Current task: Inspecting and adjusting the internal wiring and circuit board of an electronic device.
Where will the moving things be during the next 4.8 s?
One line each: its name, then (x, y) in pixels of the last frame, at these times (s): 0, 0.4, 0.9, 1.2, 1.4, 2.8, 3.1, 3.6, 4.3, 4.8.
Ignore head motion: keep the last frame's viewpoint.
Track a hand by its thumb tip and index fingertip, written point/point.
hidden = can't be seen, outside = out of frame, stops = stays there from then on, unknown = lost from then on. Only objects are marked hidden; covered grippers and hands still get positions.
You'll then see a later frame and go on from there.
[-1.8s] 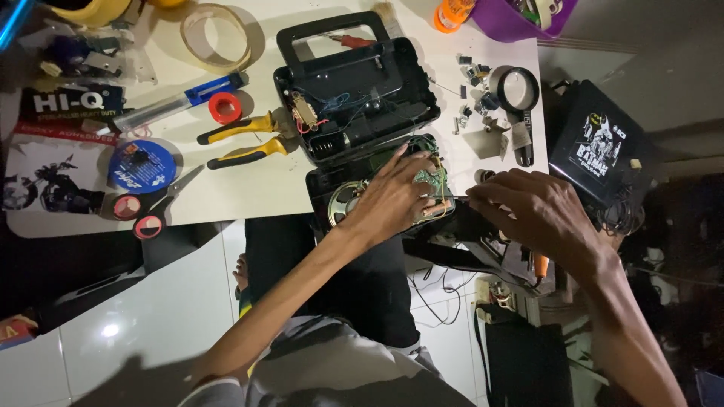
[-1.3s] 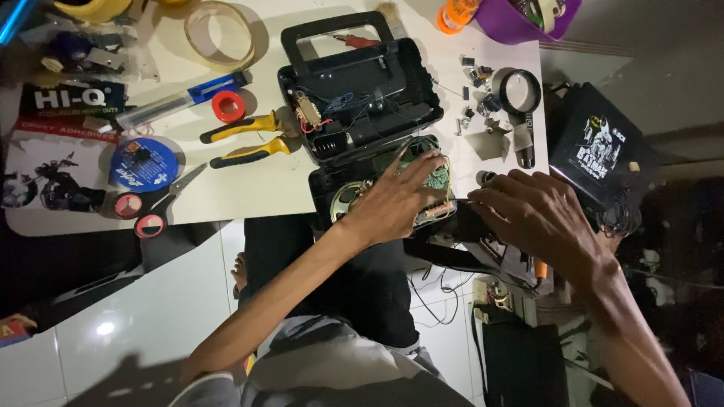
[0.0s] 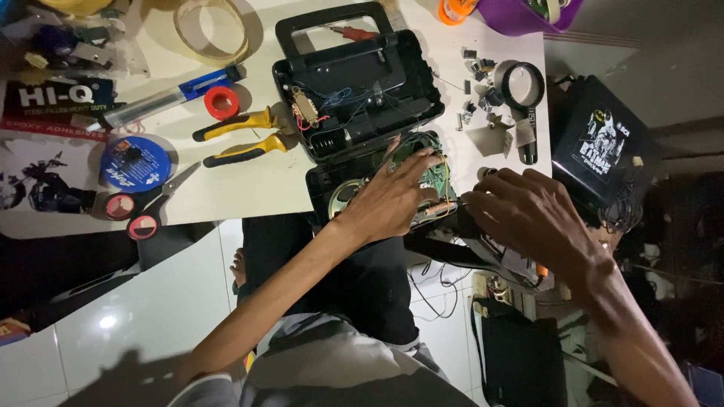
left hand: (412, 207)/(437, 202) (413, 206)/(434, 204) (426, 204)/(432, 204) (421, 207)/(435, 205) (422, 205)/(436, 203) (430, 204)/(433, 195) (420, 207)/(433, 203) (424, 207)/(432, 200) (428, 205)/(434, 197) (438, 212)/(435, 194)
right hand: (474, 207)/(470, 199) (469, 208)/(463, 203) (476, 219)/(475, 199) (467, 223)/(471, 204) (466, 221)/(473, 202) (478, 207)/(486, 200) (473, 210)/(482, 203) stops

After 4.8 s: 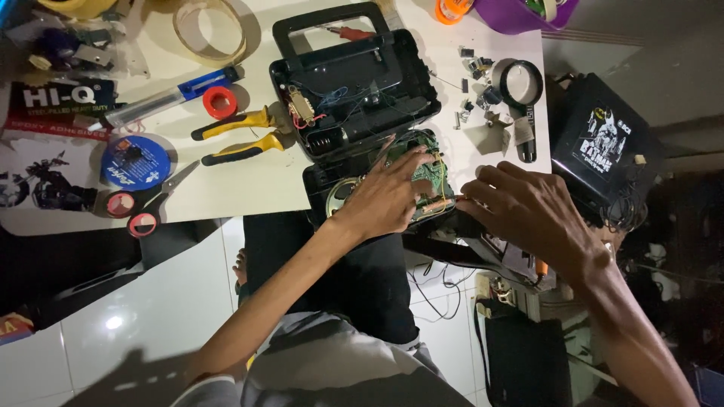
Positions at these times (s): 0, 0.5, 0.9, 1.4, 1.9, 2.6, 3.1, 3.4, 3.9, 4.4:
left hand: (434, 210)/(431, 192) (407, 202)/(429, 199) (409, 203)/(430, 199) (410, 201)/(432, 198) (416, 196)/(424, 201) (424, 212)/(429, 193) (430, 196)/(422, 196) (428, 197)/(437, 191) (435, 202)/(434, 193) (454, 198)/(452, 195)
right hand: (464, 207)/(475, 201) (464, 202)/(469, 193) (462, 199)/(466, 192) (465, 198)/(469, 192) (479, 192)/(483, 187) (466, 201)/(473, 197) (467, 198)/(474, 195) (467, 199)/(473, 195) (470, 199)/(473, 194) (461, 199)/(467, 198)

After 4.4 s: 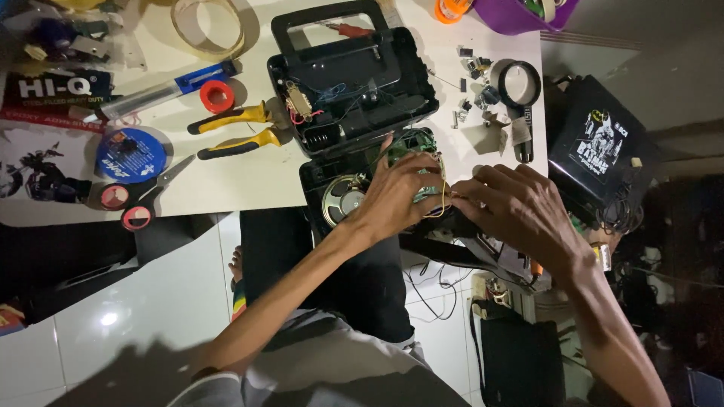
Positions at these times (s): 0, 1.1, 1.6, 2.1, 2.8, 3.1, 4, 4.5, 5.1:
left hand: (450, 198)/(449, 195) (406, 203)/(425, 191) (404, 202)/(420, 193) (405, 203)/(423, 192) (407, 199)/(422, 193) (402, 202)/(423, 194) (438, 200)/(440, 188) (429, 191)/(429, 192) (429, 202)/(434, 189)

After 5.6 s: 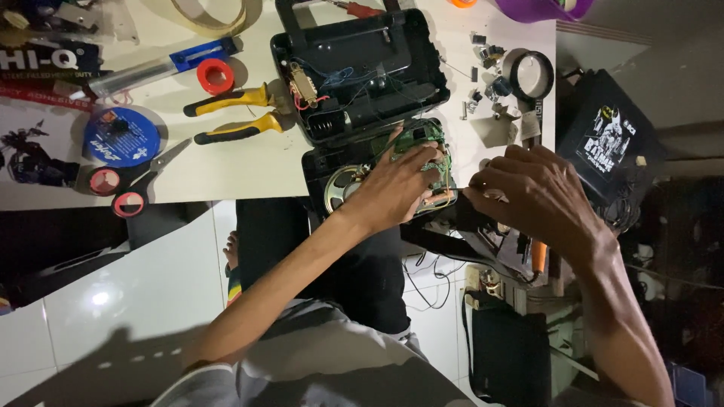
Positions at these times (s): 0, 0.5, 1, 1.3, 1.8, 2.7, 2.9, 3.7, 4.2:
left hand: (421, 193)/(436, 181) (420, 195)/(434, 182) (417, 195)/(434, 183) (420, 198)/(435, 181) (436, 203)/(430, 190) stops
right hand: (473, 191)/(481, 187) (467, 191)/(479, 193) (471, 190)/(471, 183) (476, 193)/(473, 180) (467, 202)/(462, 197) (453, 198)/(450, 188) (452, 203)/(451, 189) (453, 190)/(450, 182) (480, 185)/(470, 185)

